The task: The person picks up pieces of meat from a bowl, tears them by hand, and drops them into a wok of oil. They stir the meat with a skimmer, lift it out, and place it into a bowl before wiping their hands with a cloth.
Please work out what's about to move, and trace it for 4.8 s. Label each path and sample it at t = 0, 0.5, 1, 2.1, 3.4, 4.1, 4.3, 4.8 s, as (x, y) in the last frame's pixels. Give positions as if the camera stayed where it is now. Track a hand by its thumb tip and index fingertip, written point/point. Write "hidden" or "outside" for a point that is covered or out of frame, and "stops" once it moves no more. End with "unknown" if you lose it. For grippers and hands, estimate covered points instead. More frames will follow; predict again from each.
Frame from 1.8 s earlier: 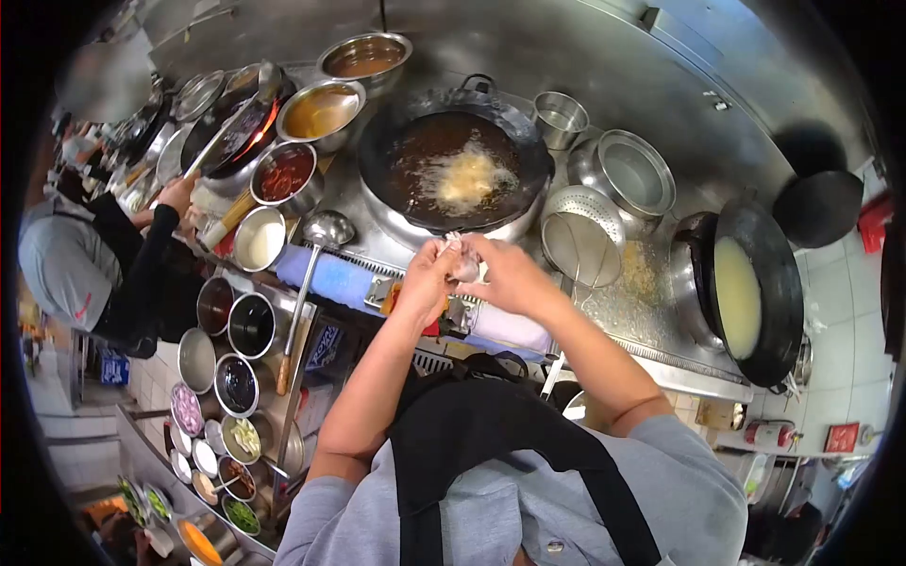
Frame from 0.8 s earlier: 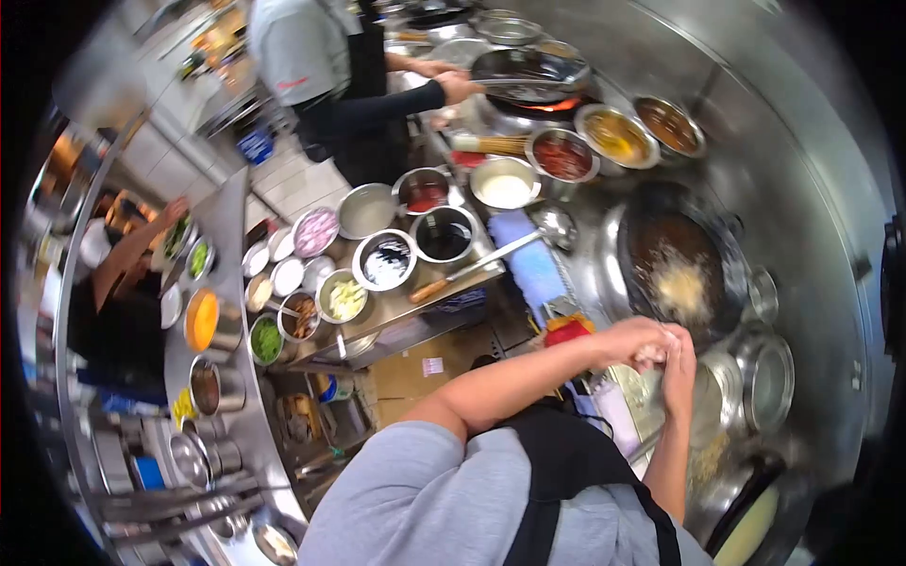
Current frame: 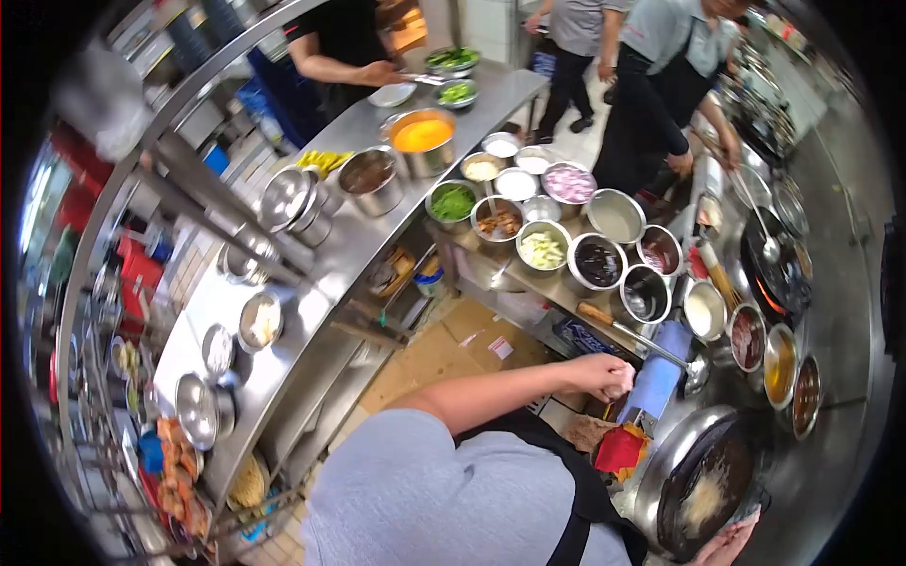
handful of raw meat: (624, 376) (511, 353) (585, 380) outside (700, 528) (639, 420) (611, 396) (607, 386)
left hand: (630, 376)/(631, 384) (505, 342)/(511, 341) (585, 379)/(592, 364) (675, 560)/(678, 559) (703, 517)/(703, 511) (647, 414)/(649, 418) (619, 389)/(621, 396) (611, 374)/(615, 384)
right hand: (747, 530)/(745, 521) (760, 468)/(760, 466) (722, 471)/(723, 469) outside outside outside/(718, 562) (713, 549)/(710, 544) (718, 483)/(718, 485)

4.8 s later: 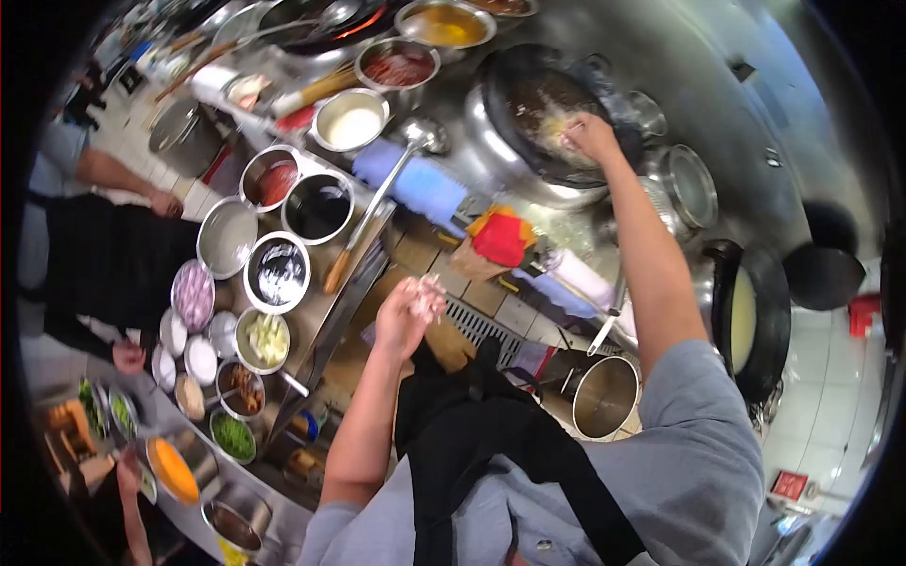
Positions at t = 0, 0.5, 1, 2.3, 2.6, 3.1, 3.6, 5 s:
handful of raw meat: (426, 297) (470, 272) (512, 253) (625, 188) (623, 190) (602, 178) hidden hidden
left hand: (412, 291)/(424, 285) (470, 251)/(482, 245) (515, 255)/(515, 258) (626, 166)/(625, 164) (604, 157)/(605, 179) (599, 146)/(605, 168) (642, 94)/(635, 128) (712, 215)/(705, 216)
right hand: (569, 132)/(571, 131) (461, 282)/(455, 240) (525, 264)/(528, 260) (634, 197)/(638, 186) (646, 204)/(639, 202) (694, 180)/(693, 184) (685, 132)/(678, 156) (706, 273)/(701, 271)

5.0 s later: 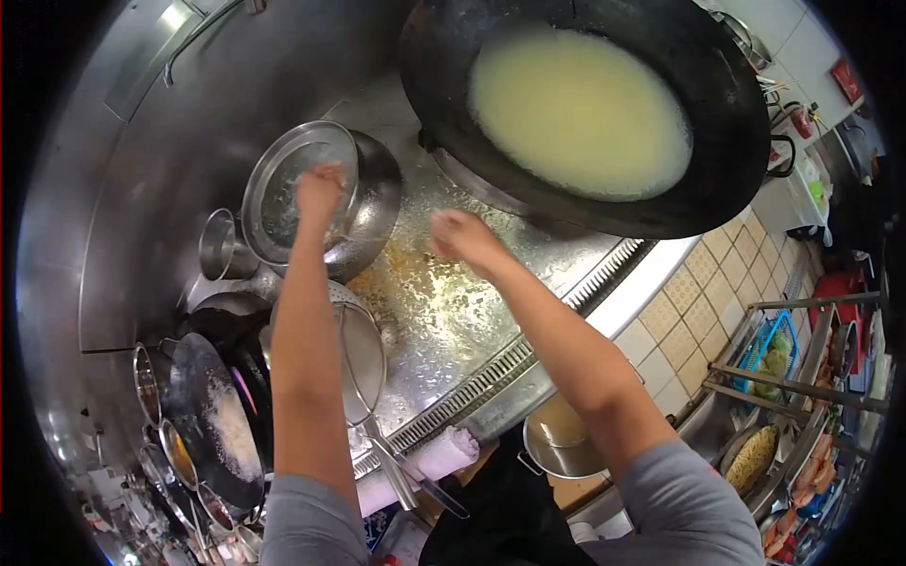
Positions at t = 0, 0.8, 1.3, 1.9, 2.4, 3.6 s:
left hand: (333, 165)/(340, 170) (412, 190)/(412, 193) (324, 199)/(326, 200) (429, 203)/(441, 207) (326, 189)/(323, 188) (365, 510)/(355, 503)
right hand: (434, 220)/(431, 223) (407, 185)/(396, 205) (437, 219)/(435, 223) (440, 227)/(429, 216) (504, 256)/(499, 270) (557, 528)/(563, 517)

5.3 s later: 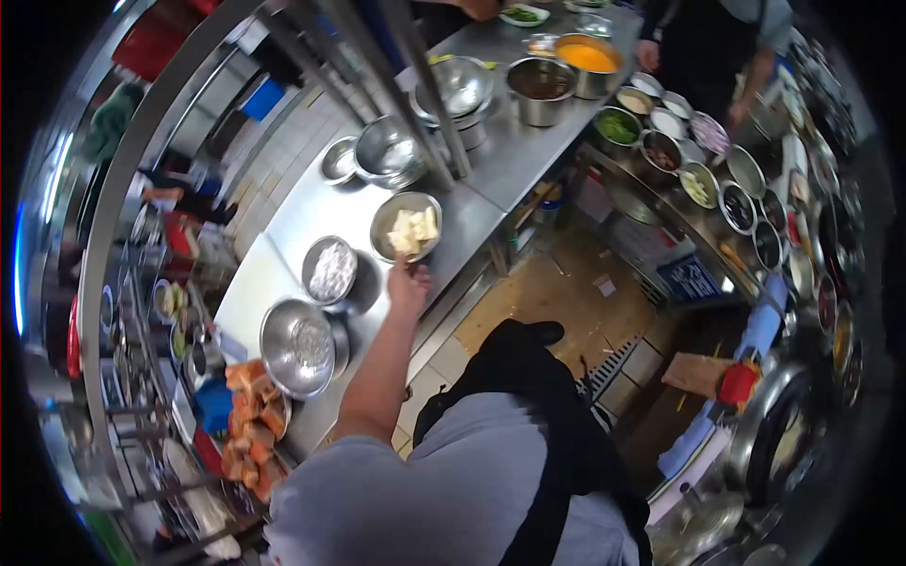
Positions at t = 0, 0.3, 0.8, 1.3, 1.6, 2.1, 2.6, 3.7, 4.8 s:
long-handled wire mesh skimmer: hidden outside outside outside (767, 535) (811, 450) (825, 462) (788, 434) (788, 434)
small steel bowl: (406, 228) (519, 267) (715, 542) (760, 539) (735, 390) (667, 269) (701, 300) (571, 261) (389, 153)
pale yellow food chunks: (412, 231) (522, 266) (719, 548) outside (772, 539) (818, 438) (815, 428) stops
left hand: (399, 254)/(403, 257) (506, 290)/(502, 285) (723, 540)/(721, 534) (750, 539)/(754, 532) (747, 391)/(746, 388) (666, 259)/(662, 258) (706, 283)/(701, 280) (536, 260)/(533, 262) (287, 145)/(286, 158)
right hand: (722, 565)/(716, 565) outside outside outside outside (786, 472)/(787, 477) (787, 497)/(789, 497) (770, 428)/(772, 420) (625, 413)/(623, 416)

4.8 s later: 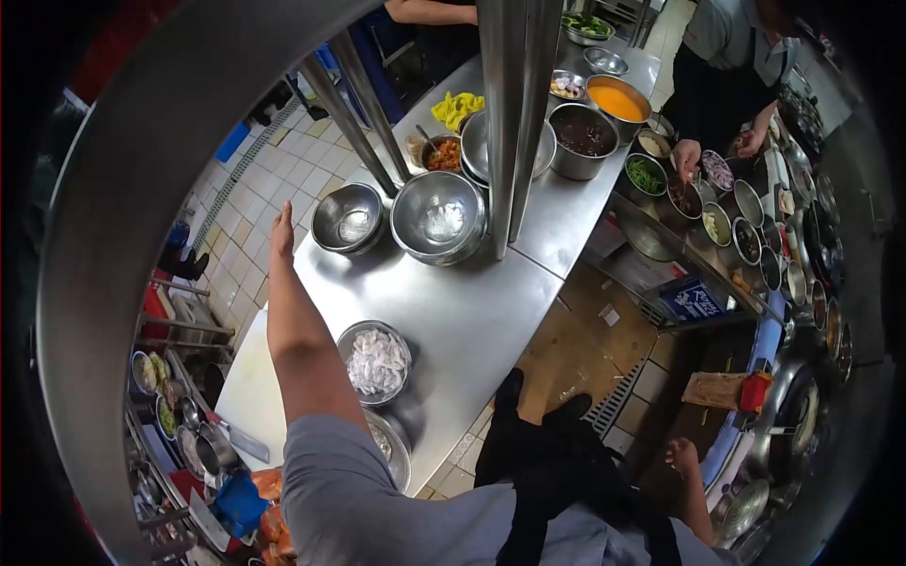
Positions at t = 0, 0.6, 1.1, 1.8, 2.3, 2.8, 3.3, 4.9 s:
light orange cloth: (713, 391) (713, 391) (713, 391) (712, 386) (742, 388) (748, 374) (751, 384) (751, 386)
left hand: (289, 203)/(284, 216) (327, 314)/(340, 340) (379, 281)/(383, 273) (715, 377)/(710, 369) (731, 407)/(734, 395) (732, 382)/(724, 388) (729, 380)/(725, 387) (735, 377)/(730, 394)
right hand: (672, 442)/(669, 444) (643, 452)/(639, 455) (653, 436)/(647, 441) (697, 395)/(686, 400) (741, 403)/(737, 396) (725, 375)/(723, 372) (723, 386)/(719, 385) (715, 375)/(714, 376)

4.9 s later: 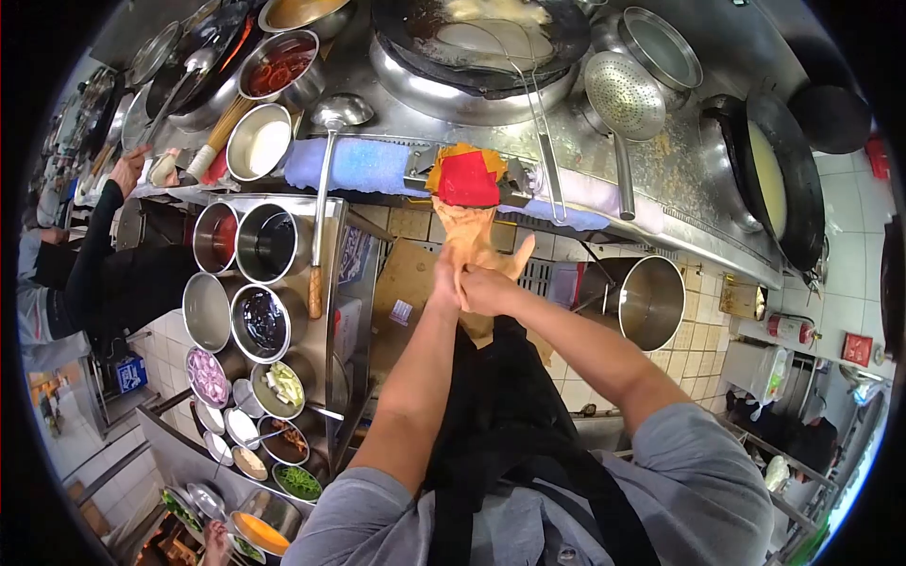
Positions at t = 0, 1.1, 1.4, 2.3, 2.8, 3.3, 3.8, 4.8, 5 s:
light orange cloth: (471, 241) (480, 277) (485, 269) (502, 331) (536, 307) (517, 341) stops
left hand: (453, 241)/(480, 240) (489, 285)/(480, 251) (462, 226)/(472, 218) (414, 242)/(444, 249) (437, 230)/(464, 235) (397, 339)/(401, 334) (382, 384)/(384, 382) (386, 363)/(388, 361) (382, 370)/(384, 369)
right hand: (464, 294)/(462, 281) (463, 264)/(464, 255) (463, 237)/(463, 226) (451, 261)/(444, 256) (460, 237)/(462, 229) (542, 197)/(561, 165) (580, 99)/(577, 86) (555, 176)/(560, 160) (563, 171)/(571, 154)

